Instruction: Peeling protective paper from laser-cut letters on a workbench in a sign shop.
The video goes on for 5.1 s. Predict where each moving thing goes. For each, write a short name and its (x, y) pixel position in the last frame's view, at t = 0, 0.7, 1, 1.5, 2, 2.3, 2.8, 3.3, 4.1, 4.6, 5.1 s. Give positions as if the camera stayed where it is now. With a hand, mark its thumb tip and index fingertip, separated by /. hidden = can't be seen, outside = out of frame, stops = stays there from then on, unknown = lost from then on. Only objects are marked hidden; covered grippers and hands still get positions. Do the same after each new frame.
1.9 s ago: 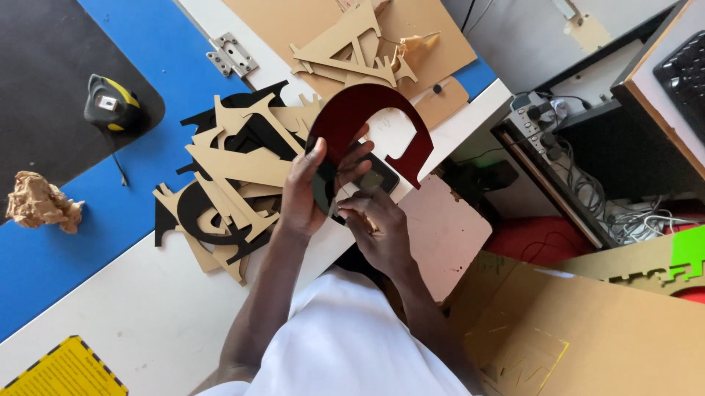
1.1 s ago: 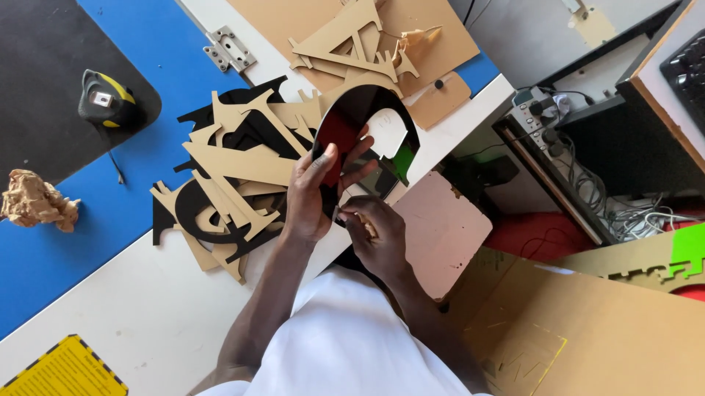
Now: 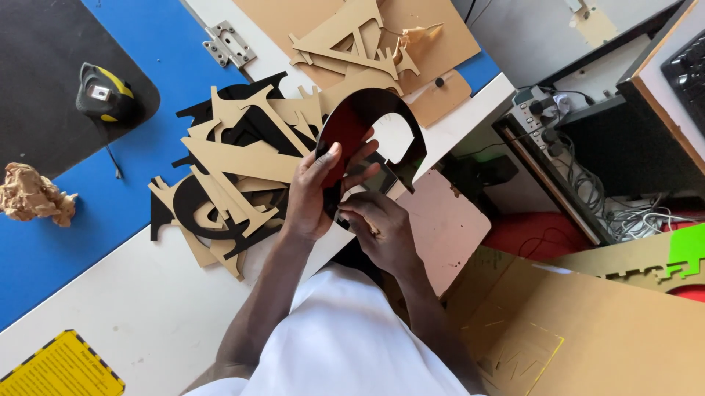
black acrylic letter G: (363, 141) (365, 142) (361, 143) (364, 145) (357, 147) (350, 146) (387, 151) (415, 150) (420, 155) (424, 154) (411, 163)
small wad of peeled brown paper: (373, 229) (375, 233) (380, 231) (388, 229) (397, 226) (400, 224) (406, 219) (413, 213) (412, 207) (415, 206) (418, 200)
left hand: (338, 146)/(358, 133) (343, 149)/(362, 133) (340, 148)/(358, 134) (338, 150)/(361, 141) (326, 142)/(349, 131) (321, 140)/(342, 126) (360, 200)/(387, 155) (334, 187)/(362, 152) (373, 201)/(390, 162) (371, 197)/(392, 161) (386, 196)/(402, 159)
right hand: (345, 211)/(340, 208) (348, 212)/(340, 207) (348, 207)/(341, 210) (353, 213)/(349, 221) (375, 216)/(385, 211) (366, 222)/(344, 214) (349, 209)/(353, 207) (386, 177)/(391, 171) (390, 178)/(391, 178) (393, 179)/(395, 176) (404, 172)/(403, 169)

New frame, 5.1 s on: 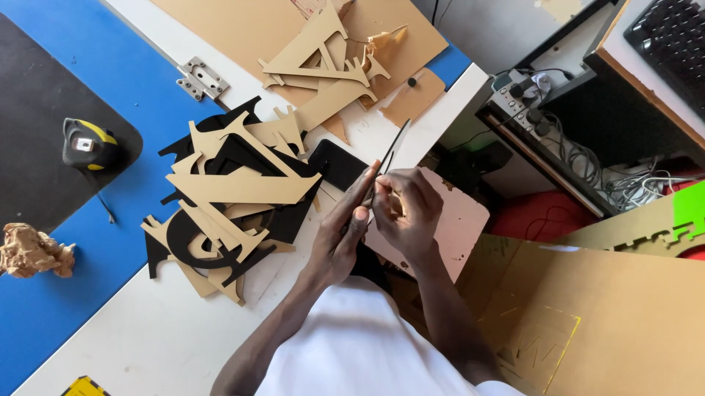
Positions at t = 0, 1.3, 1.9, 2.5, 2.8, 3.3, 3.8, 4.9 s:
black acrylic letter G: (383, 171) (370, 156) (367, 139) (330, 126) (334, 125) (327, 119) (328, 115) (352, 111)
small wad of peeled brown paper: (397, 205) (368, 216) (380, 215) (373, 213) (365, 216) (368, 209) (363, 215) hidden
left hand: (362, 206)/(374, 168) (303, 182)/(325, 148) (284, 179)/(306, 144) (280, 177)/(283, 141) (283, 179)/(285, 142) (301, 191)/(295, 152) (304, 196)/(285, 156) (327, 212)/(310, 173)
right hand: (379, 180)/(378, 177) (348, 207)/(346, 209) (382, 201)/(379, 201) (346, 208)/(343, 201) (341, 198)/(334, 194) (347, 195)/(344, 195) (341, 201)/(338, 198) (352, 200)/(354, 204)

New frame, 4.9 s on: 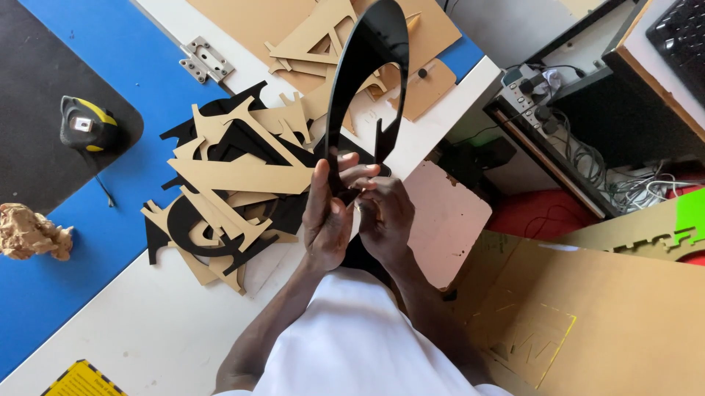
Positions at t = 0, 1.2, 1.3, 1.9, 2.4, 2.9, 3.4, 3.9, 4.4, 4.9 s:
black acrylic letter G: (366, 99) (355, 105) (367, 112) (336, 96) (260, 141) stops
paper-backed black acrylic letter A: (317, 36) (317, 36) (317, 36) (317, 36) (317, 36) (317, 36) (317, 36) (329, 26) (406, 129) (365, 170)
small wad of peeled brown paper: hidden (364, 220) (362, 220) (364, 221) (362, 194) hidden hidden hidden hidden hidden
left hand: (335, 203)/(320, 162) (315, 185)/(303, 141) (321, 185)/(312, 149) (308, 178)/(298, 143) (287, 202)/(298, 179) (358, 178)/(363, 145) (374, 96)/(371, 69) (339, 73)/(358, 53) (352, 101)/(366, 106) (358, 149)/(399, 145)
right hand: (360, 192)/(362, 196) (350, 201)/(353, 197) (352, 197)/(356, 193) (366, 191)/(362, 185) (360, 185)/(367, 177) (356, 181)/(344, 169) (415, 163)/(395, 171) (407, 155)/(395, 167) (415, 157)/(407, 176) (384, 180)/(383, 179)

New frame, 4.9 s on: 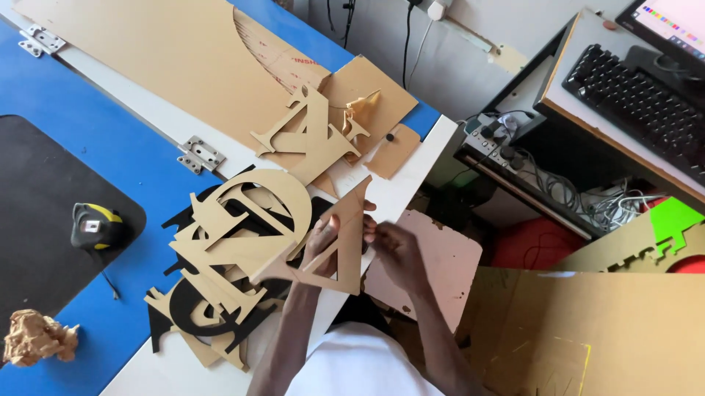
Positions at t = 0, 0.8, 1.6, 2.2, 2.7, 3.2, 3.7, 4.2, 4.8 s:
paper-backed black acrylic letter A: (331, 244) (383, 318) (392, 320) (391, 314) (382, 314) (357, 297) (348, 278) (340, 269) (327, 253)
left hand: (336, 216)/(372, 206) (390, 303)/(405, 256) (401, 305)/(419, 265) (400, 299)/(417, 261) (392, 297)/(413, 262) (367, 271)/(384, 233) (358, 249)/(369, 214) (351, 237)/(358, 201) (329, 230)/(330, 192)
right hand: (365, 238)/(364, 238) (422, 242)/(424, 238) (431, 247)/(434, 245) (430, 241)/(432, 241) (425, 241)/(426, 243) (404, 222)/(402, 218) (391, 233)/(389, 232) (367, 225)/(366, 224) (361, 239)/(361, 241)

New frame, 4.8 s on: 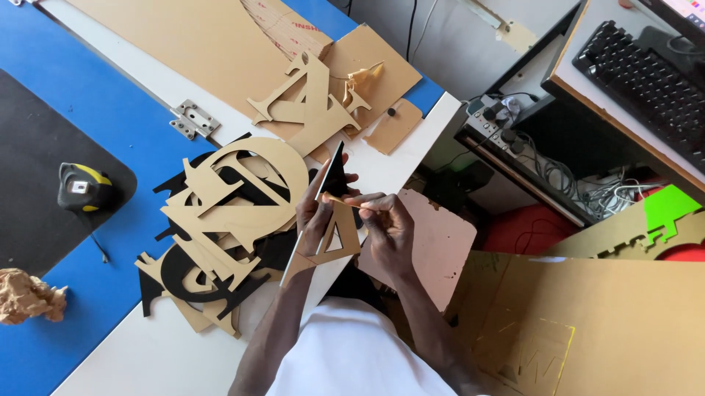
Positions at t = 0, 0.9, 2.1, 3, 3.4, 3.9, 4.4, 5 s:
paper-backed black acrylic letter A: (326, 216) (283, 204) (322, 215) (338, 239) (338, 236) (337, 239) (330, 234) (290, 216)
small wad of peeled brown paper: hidden hidden (403, 186) hidden hidden hidden (388, 218) (359, 242)
left hand: (328, 196)/(330, 158) (282, 168)/(280, 143) (344, 216)/(344, 176) (362, 236)/(358, 193) (353, 235)/(344, 192) (352, 244)/(349, 202) (339, 233)/(332, 190) (307, 203)/(274, 169)
right hand: (360, 207)/(360, 209) (376, 232)/(377, 235) (373, 175)/(391, 161) (378, 197)/(374, 194) (377, 199)/(380, 187) (380, 200)/(378, 197) (379, 207)/(374, 207) (364, 225)/(359, 225)

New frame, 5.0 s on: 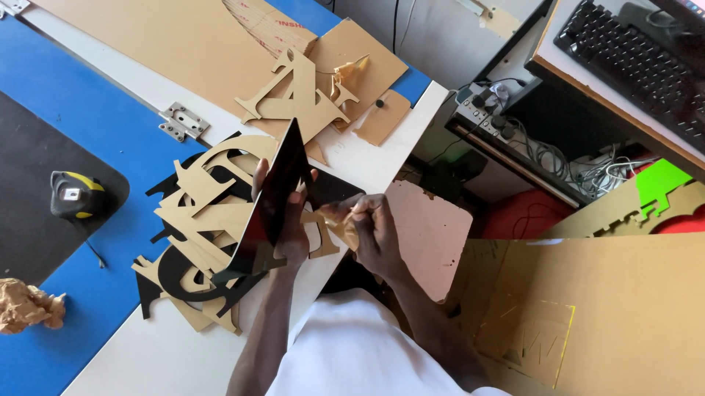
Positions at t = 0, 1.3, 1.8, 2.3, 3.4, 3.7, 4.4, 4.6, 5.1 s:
paper-backed black acrylic letter A: (281, 207) (295, 201) (303, 201) (302, 210) (295, 209) (302, 211) (297, 211) stops
left hand: (297, 193)/(262, 161) (265, 183)/(315, 150) (288, 191)/(319, 154) (298, 191)/(325, 156) (289, 185)/(319, 161) (309, 187)/(327, 166) (291, 188)/(321, 166) stops
right hand: (354, 210)/(349, 211) (311, 216)/(303, 213) (323, 217)/(313, 213) (324, 222)/(316, 224) (320, 217)/(315, 213) (322, 221)/(326, 218) (314, 219)/(312, 216) stops

